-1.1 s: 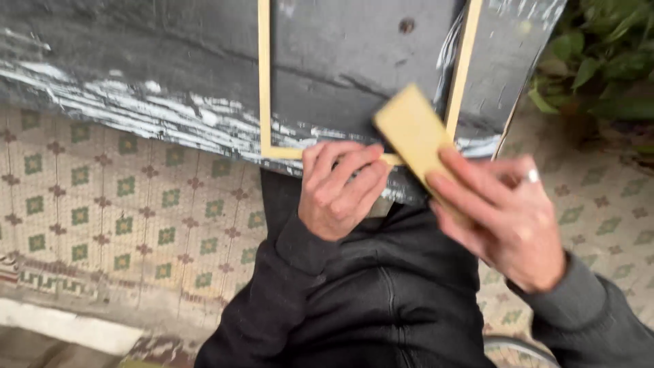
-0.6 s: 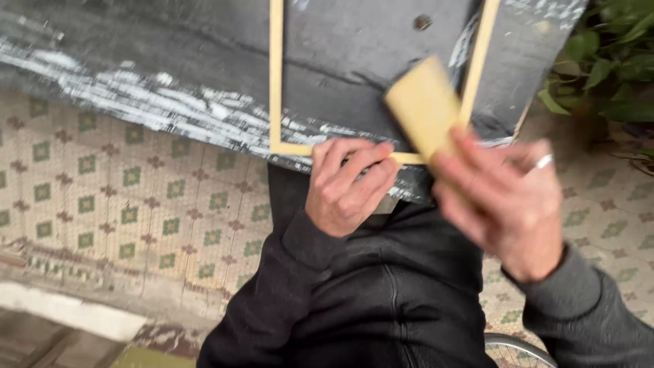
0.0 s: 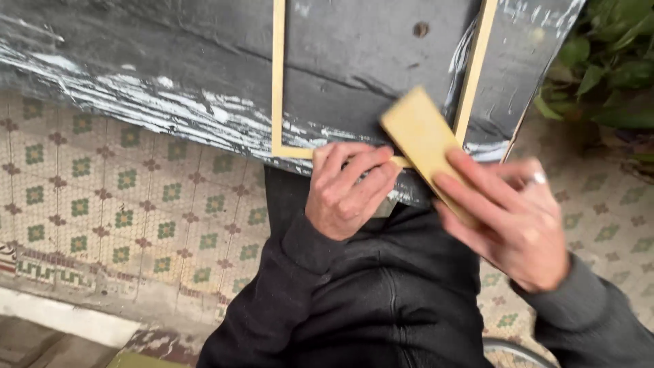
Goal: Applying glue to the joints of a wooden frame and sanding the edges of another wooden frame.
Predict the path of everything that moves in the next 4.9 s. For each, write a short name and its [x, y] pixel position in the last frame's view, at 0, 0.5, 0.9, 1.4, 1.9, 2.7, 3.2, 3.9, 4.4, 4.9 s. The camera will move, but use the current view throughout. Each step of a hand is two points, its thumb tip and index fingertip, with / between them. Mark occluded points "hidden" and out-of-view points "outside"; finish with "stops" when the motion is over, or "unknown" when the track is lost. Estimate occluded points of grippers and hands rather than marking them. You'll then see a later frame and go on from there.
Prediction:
yellow wooden sanding block: [435, 156] [441, 136] [482, 132] [473, 142] [444, 155] [427, 142] [453, 115] [474, 153] [442, 160] [425, 136]
right hand: [458, 195]/[460, 158] [465, 186]/[470, 152] [464, 198]/[466, 161] [460, 198]/[461, 160] [450, 188]/[453, 155] [457, 180]/[458, 148] [473, 184]/[474, 145] [470, 201]/[464, 167] [454, 194]/[450, 159] [455, 183]/[453, 151]

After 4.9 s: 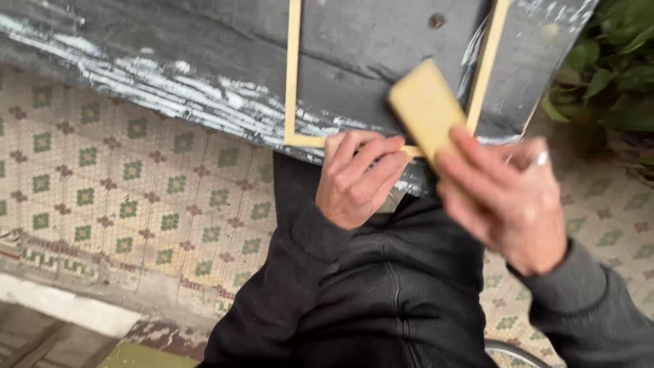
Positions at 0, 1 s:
yellow wooden sanding block: [440, 131] [490, 118]
right hand: [468, 178]/[468, 145] [480, 190]/[478, 156]

